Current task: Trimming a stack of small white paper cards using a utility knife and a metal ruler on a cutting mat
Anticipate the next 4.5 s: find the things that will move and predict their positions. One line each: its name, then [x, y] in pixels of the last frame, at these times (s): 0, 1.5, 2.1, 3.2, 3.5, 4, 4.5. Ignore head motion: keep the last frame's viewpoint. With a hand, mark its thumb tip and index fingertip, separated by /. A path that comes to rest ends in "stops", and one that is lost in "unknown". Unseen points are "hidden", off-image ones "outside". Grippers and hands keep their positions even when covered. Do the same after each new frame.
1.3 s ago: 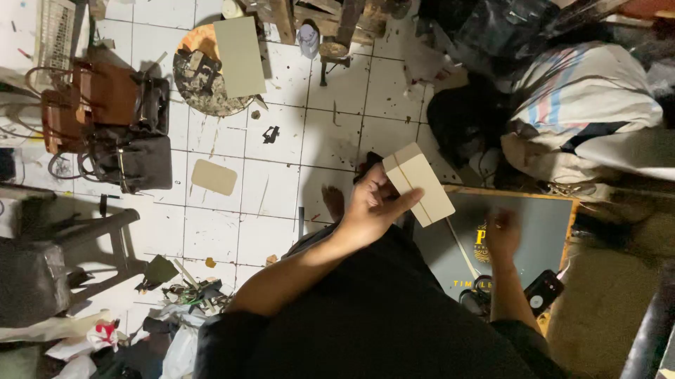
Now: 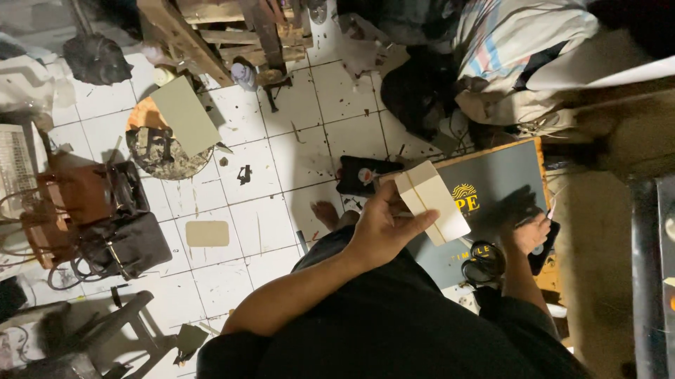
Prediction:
neat stack of cream-white cards: [431, 203] [455, 217] [455, 215] [437, 214] [402, 217] [276, 291] outside
thin yellow rubber band: [424, 206] [446, 220] [446, 218] [426, 218] [391, 222] [274, 299] outside
left hand: [437, 216]/[418, 194] [463, 233]/[446, 209] [462, 229]/[447, 205] [443, 227]/[428, 200] [406, 231]/[391, 203] [282, 303]/[260, 276] outside
right hand: [519, 219]/[535, 217] [530, 245]/[538, 229] [528, 245]/[537, 229] [544, 237]/[549, 223] [513, 198]/[523, 188] [332, 197]/[324, 187] outside

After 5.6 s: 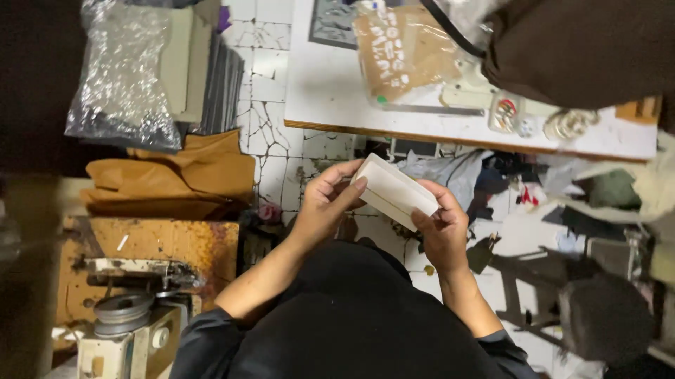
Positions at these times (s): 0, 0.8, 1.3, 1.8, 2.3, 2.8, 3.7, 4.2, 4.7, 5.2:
neat stack of cream-white cards: [394, 192] outside outside outside outside outside outside outside outside outside
thin yellow rubber band: [388, 201] outside outside outside outside outside outside outside outside outside
left hand: [364, 182]/[364, 163] outside outside outside outside outside outside outside outside outside
right hand: [412, 208]/[422, 179] outside outside outside outside outside outside outside outside outside

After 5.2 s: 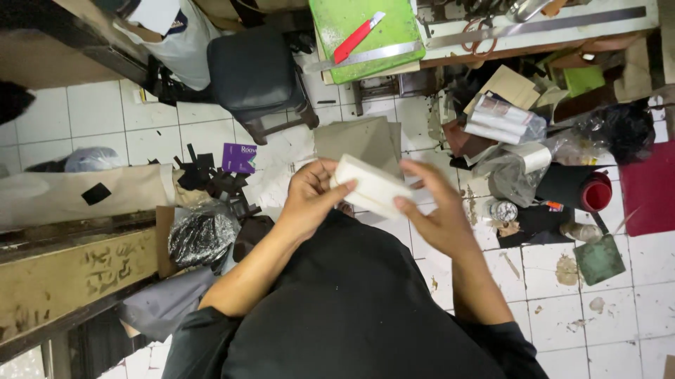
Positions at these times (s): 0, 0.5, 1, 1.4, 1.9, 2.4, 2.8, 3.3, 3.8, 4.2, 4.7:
neat stack of cream-white cards: [372, 186] [379, 164] [375, 4] outside outside outside outside outside outside outside outside
thin yellow rubber band: [368, 198] [373, 171] [368, 16] outside outside outside outside outside outside outside hidden
left hand: [358, 185]/[350, 170] [371, 151]/[366, 139] outside outside outside outside outside outside outside outside outside
right hand: [395, 203]/[400, 164] [378, 175]/[385, 145] [372, 16]/[380, 7] outside outside outside outside outside outside outside outside

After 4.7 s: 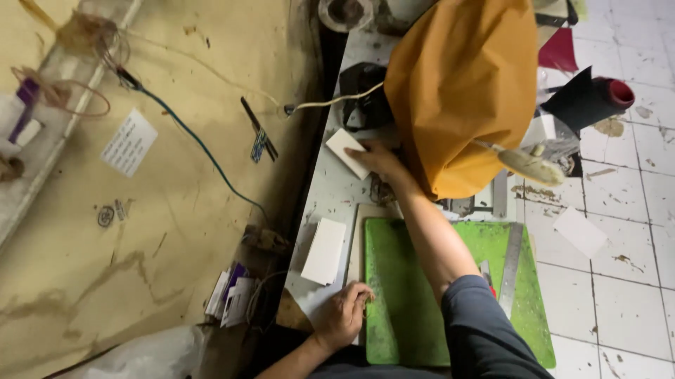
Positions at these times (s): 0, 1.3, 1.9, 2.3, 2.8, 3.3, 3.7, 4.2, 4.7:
neat stack of cream-white cards: [349, 154] [380, 184] stops
loose stack of white cards: [324, 251] [324, 251] [324, 251] [333, 249] [340, 250] [395, 289] [426, 325] [432, 326] [429, 321]
left hand: [364, 295]/[369, 295] [493, 348]/[495, 344] [366, 264]/[355, 252] [351, 256]/[323, 239] [359, 255]/[314, 227] [409, 316]/[389, 267] [402, 343]/[405, 289] [419, 343]/[412, 289] [408, 333]/[406, 289]
right hand: [346, 150]/[348, 151] [521, 356]/[516, 345] [481, 323]/[497, 302] [478, 280]/[493, 264] [502, 315]/[507, 304] [442, 353]/[464, 312] [446, 351]/[444, 318] [437, 356]/[479, 315] [441, 351]/[471, 315]

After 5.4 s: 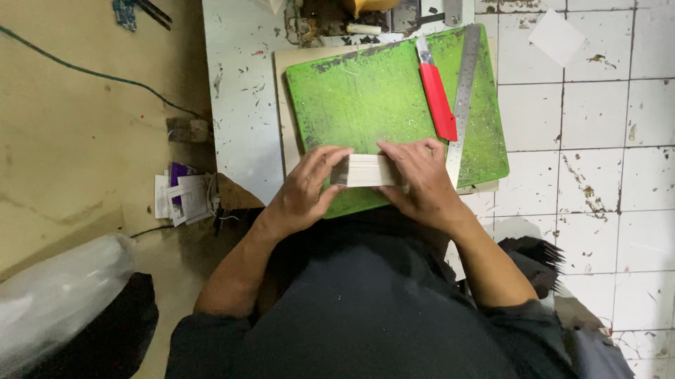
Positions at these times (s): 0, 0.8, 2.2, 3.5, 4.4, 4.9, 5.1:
loose stack of white cards: [369, 171] [357, 184] [371, 171] [369, 176] stops
single white card: hidden hidden hidden hidden hidden [485, 194] [529, 231]
left hand: [343, 187]/[351, 151] [355, 207]/[354, 165] [349, 181]/[349, 144] [352, 189]/[349, 141] stops
right hand: [379, 190]/[377, 142] [380, 201]/[386, 163] [410, 179]/[401, 161] [407, 188]/[400, 185] [404, 192]/[396, 191] [526, 220]/[526, 216] [560, 260]/[558, 259]

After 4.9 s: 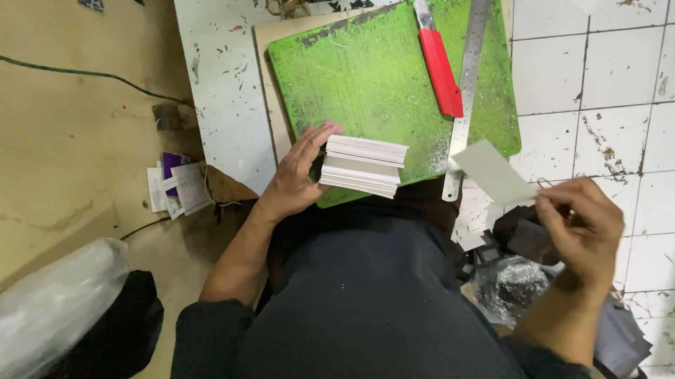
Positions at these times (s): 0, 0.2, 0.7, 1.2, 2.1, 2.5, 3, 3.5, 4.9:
thin yellow rubber band: hidden hidden hidden hidden hidden [437, 164] hidden hidden [349, 169]
single white card: [494, 174] [541, 209] hidden hidden hidden hidden hidden hidden hidden
left hand: [347, 180]/[338, 130] [349, 181]/[341, 130] [349, 175]/[341, 130] [349, 175]/[342, 131] [330, 171]/[321, 122] [332, 171]/[323, 124] [332, 171]/[323, 125] [347, 196]/[342, 149] [339, 175]/[326, 130]
right hand: [539, 202]/[538, 198] [574, 239]/[572, 239] [538, 211]/[548, 199] [416, 174]/[421, 146] [376, 192]/[421, 138] [366, 201]/[414, 151] [370, 194]/[407, 132] [378, 191]/[385, 139] [391, 186]/[395, 141]

